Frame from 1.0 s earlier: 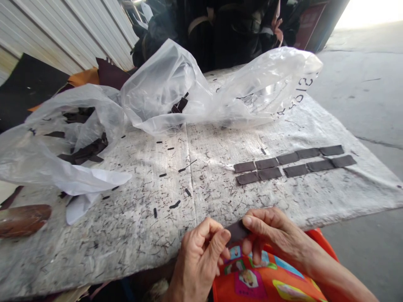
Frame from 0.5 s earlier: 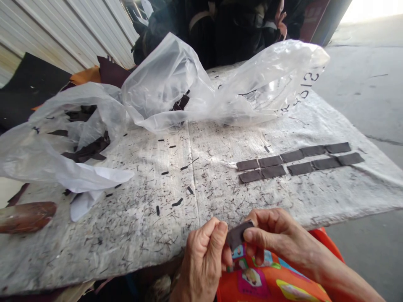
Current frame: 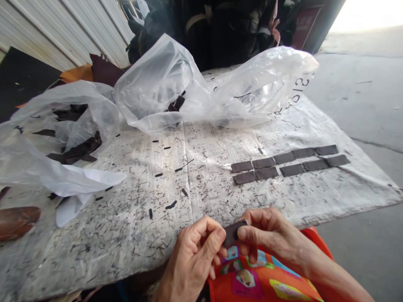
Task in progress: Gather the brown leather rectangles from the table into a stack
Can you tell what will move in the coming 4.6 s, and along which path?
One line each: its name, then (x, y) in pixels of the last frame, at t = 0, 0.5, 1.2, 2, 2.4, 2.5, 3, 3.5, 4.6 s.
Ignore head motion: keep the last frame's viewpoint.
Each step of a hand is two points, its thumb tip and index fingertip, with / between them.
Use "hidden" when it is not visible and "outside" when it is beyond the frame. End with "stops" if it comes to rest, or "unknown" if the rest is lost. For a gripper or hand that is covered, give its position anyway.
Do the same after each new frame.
brown leather rectangle stack: (233, 234) (236, 230) (226, 210) (220, 203) (217, 200) (217, 199) (220, 205) (215, 213) (235, 213)
brown leather rectangle: (244, 178) (244, 178) (244, 178) (240, 177) (242, 179) (243, 182) (236, 212) (231, 216) hidden
left hand: (225, 230)/(224, 246) (234, 228)/(231, 232) (232, 211)/(228, 213) (222, 205)/(223, 205) (220, 202)/(221, 200) (220, 201)/(220, 199) (234, 215)/(227, 204) (229, 210)/(220, 211) (234, 204)/(246, 208)
right hand: (237, 236)/(246, 244) (238, 221)/(240, 246) (254, 178)/(244, 176) (244, 181)/(243, 183) (244, 180)/(246, 180) (244, 182)/(246, 182) (236, 215)/(243, 213) (237, 213)/(240, 221) (241, 215)/(229, 217)

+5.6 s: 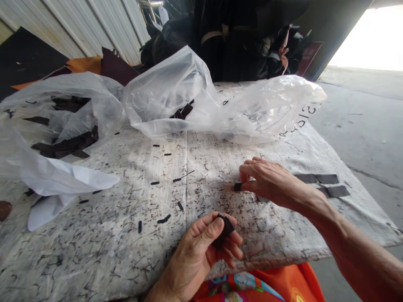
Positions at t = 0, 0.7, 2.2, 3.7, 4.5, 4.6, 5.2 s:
brown leather rectangle stack: (222, 228) (223, 226) (239, 242) (236, 226) (236, 225) (238, 227) (241, 232)
brown leather rectangle: (241, 186) (251, 221) hidden hidden hidden hidden hidden
brown leather rectangle: (266, 183) (266, 183) (266, 183) (263, 183) (263, 190) (264, 191) (271, 232)
left hand: (224, 220)/(233, 226) (224, 217)/(232, 220) (239, 232)/(250, 231) (234, 215)/(242, 217) (236, 215)/(242, 216) (238, 217)/(244, 216) (248, 226)/(248, 222)
right hand: (242, 183)/(246, 185) (252, 220)/(263, 224) (254, 259)/(237, 255) (268, 181)/(270, 183) (274, 190)/(274, 191) (272, 189)/(270, 189) (264, 228)/(269, 232)

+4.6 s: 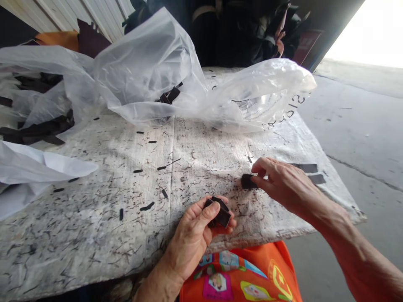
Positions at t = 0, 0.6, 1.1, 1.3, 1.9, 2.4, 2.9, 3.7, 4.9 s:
brown leather rectangle stack: (219, 213) (221, 218) (214, 221) (215, 221) (216, 224) (217, 215) (213, 222) (214, 218) (212, 225)
brown leather rectangle: (249, 180) (251, 217) (242, 223) (242, 223) (240, 225) (230, 225) hidden hidden hidden
brown leather rectangle: (250, 186) (250, 186) (250, 186) (250, 186) (250, 186) (250, 186) (249, 183) (250, 184) (241, 238)
left hand: (220, 204)/(226, 203) (227, 212)/(229, 208) (231, 218)/(223, 214) (234, 220)/(224, 211) (236, 223)/(226, 215) (205, 200)/(223, 206) (219, 215)/(219, 207) (220, 210)/(220, 203) (227, 220)/(220, 211)
right hand: (256, 177)/(255, 177) (243, 214)/(248, 217) (243, 228)/(245, 242) (241, 225)/(242, 239) (251, 218)/(246, 241) (241, 215)/(233, 214) (257, 188)/(251, 180) (251, 184)/(248, 183) (234, 226)/(235, 225)

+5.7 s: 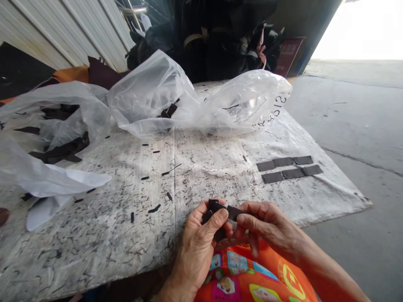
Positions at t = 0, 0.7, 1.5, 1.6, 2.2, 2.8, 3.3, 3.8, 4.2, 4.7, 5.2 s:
brown leather rectangle stack: (214, 216) (227, 211) (230, 210) (231, 210) (236, 210) (229, 216) (231, 222) (228, 208) stops
brown leather rectangle: (266, 166) (266, 166) (264, 164) (264, 164) (259, 174) (245, 207) (256, 211) (252, 211) (246, 213) (244, 211) (243, 208)
left hand: (226, 210)/(223, 204) (230, 205)/(225, 196) (237, 204)/(232, 196) (237, 204)/(233, 197) (242, 202)/(240, 196) (240, 210)/(239, 203) (237, 206)/(241, 212) (247, 211)/(237, 208) (250, 216)/(240, 210) (247, 217)/(240, 210) (245, 213)/(239, 209)
right hand: (237, 215)/(239, 231) (277, 171)/(269, 168) (268, 168)/(263, 166) (271, 169)/(263, 167) (276, 176)/(266, 171) (270, 200)/(259, 195) (263, 203)/(264, 207) (255, 209)/(253, 208) (247, 200)/(252, 215) (245, 201)/(251, 218) (241, 203)/(247, 216)

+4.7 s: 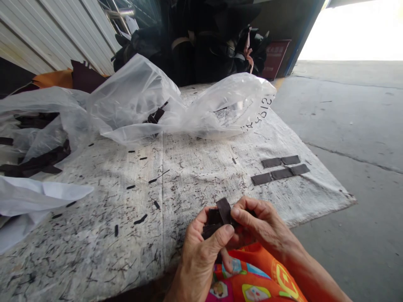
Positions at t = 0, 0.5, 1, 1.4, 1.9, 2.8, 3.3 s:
left hand: (234, 224)/(228, 216) (232, 221)/(227, 216) (226, 218)/(222, 213) (223, 214)/(221, 214) (227, 215)/(221, 215) (220, 211)/(223, 219) (219, 209)/(219, 216)
right hand: (231, 208)/(239, 225) (227, 210)/(235, 223) (232, 206)/(230, 214) (237, 209)/(233, 213) (241, 219)/(240, 231) (244, 208)/(241, 227) (252, 202)/(241, 219)

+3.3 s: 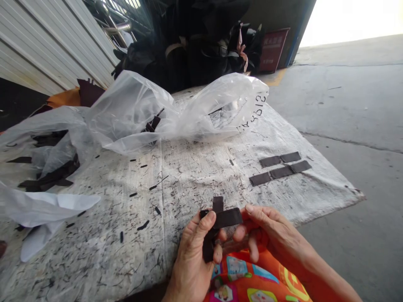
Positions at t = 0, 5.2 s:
left hand: (214, 213)/(215, 220) (206, 215)/(204, 214)
right hand: (245, 206)/(236, 224) (278, 175)/(281, 178)

